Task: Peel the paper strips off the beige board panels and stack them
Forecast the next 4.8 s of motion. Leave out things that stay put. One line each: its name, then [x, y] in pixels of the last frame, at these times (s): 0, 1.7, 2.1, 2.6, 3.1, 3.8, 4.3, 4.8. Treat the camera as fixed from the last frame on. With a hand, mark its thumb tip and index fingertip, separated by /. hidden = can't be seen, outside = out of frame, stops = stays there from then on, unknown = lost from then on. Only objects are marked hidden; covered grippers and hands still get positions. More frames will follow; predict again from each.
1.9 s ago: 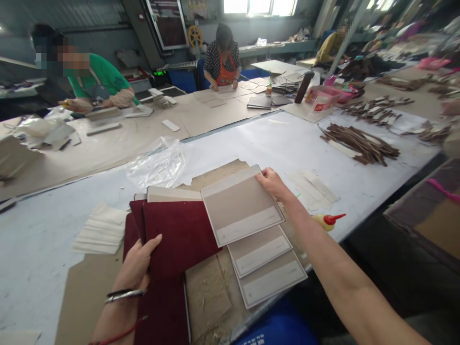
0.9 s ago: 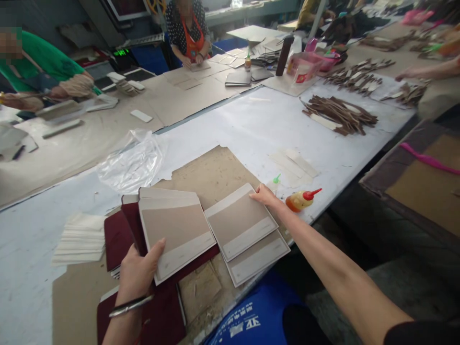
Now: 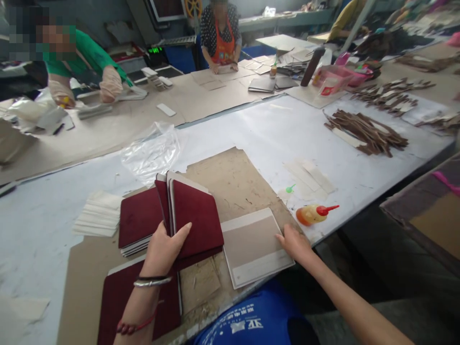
bunch of maroon panels: [191, 220] hidden outside outside outside outside [167, 293] hidden
beige board panel: [255, 246] [101, 313] [76, 323] [60, 344] [60, 344] [60, 344] [61, 333] [40, 332]
right hand: [279, 233]/[284, 233] [113, 290]/[132, 275] [80, 301]/[98, 289] outside [15, 288]/[36, 262] outside/[3, 251] [161, 291]/[192, 263] unknown

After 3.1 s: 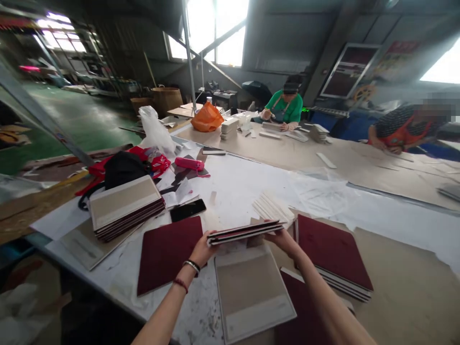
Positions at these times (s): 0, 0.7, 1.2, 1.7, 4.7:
bunch of maroon panels: [244, 233] [256, 222] outside hidden [339, 250]
beige board panel: [252, 289] [252, 289] [249, 284] [240, 267] [240, 261]
left hand: [223, 242]/[219, 231] [245, 232]/[238, 222] outside/[272, 308] [239, 307]/[246, 298] [321, 232]/[301, 234]
right hand: [263, 232]/[264, 221] [294, 227]/[295, 214] outside unknown

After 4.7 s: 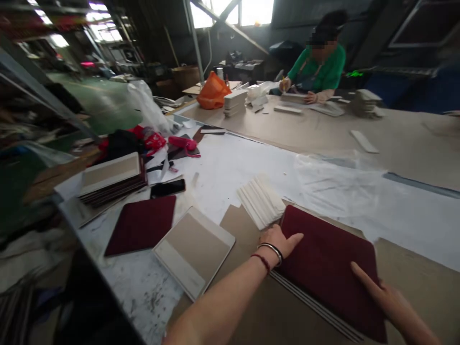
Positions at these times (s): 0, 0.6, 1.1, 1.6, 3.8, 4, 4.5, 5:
beige board panel: [194, 250] [193, 253] [196, 259] [191, 251] [204, 254] [204, 254] [211, 259] outside
thick stack of maroon panels: [322, 292] [322, 292] [322, 292] [322, 292] outside outside outside outside
left hand: [304, 236]/[281, 234] [167, 247]/[165, 237] [166, 247]/[164, 242] [170, 239]/[163, 241] outside/[267, 342] outside/[266, 341] outside outside
right hand: [356, 288]/[349, 269] [221, 262]/[231, 264] [212, 256]/[225, 261] [218, 267]/[226, 268] outside [304, 274]/[308, 275] [245, 249]/[250, 255] outside

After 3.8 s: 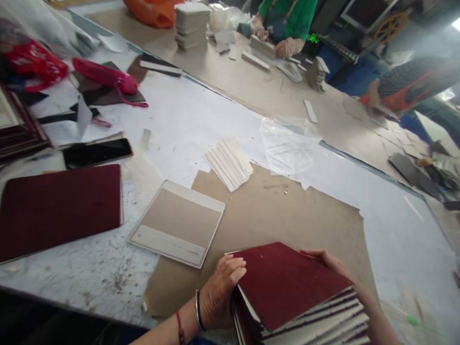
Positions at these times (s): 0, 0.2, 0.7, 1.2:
beige board panel: [178, 222] [178, 222] [191, 227] [299, 276]
thick stack of maroon panels: [295, 292] [286, 276] [286, 288] [281, 324]
left hand: [244, 311]/[247, 272] [241, 299]/[246, 271] [239, 305]/[244, 274] [235, 303]/[246, 282]
right hand: [319, 247]/[306, 252] [270, 219]/[271, 219] [225, 211]/[229, 215] [325, 286]/[314, 273]

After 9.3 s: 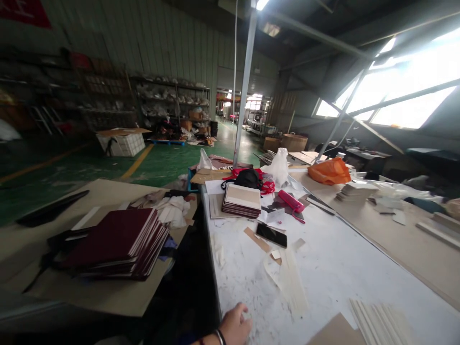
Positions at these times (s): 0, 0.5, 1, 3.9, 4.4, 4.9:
thick stack of maroon panels: [119, 241] [119, 241] [123, 237] [119, 231] stops
black fabric strap: [47, 263] [47, 263] [47, 263] [60, 262] [56, 257] [53, 286]
left hand: [250, 326]/[251, 315] [188, 249]/[193, 242] [140, 238]/[124, 225] unknown

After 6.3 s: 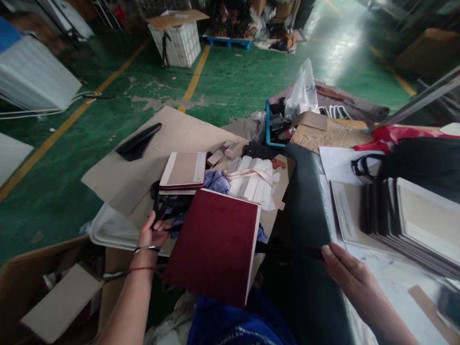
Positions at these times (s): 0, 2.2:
black fabric strap: [172, 228] [198, 210]
left hand: [155, 213]/[154, 223] [239, 244]/[239, 245]
right hand: [320, 251]/[326, 265] [222, 245]/[226, 248]

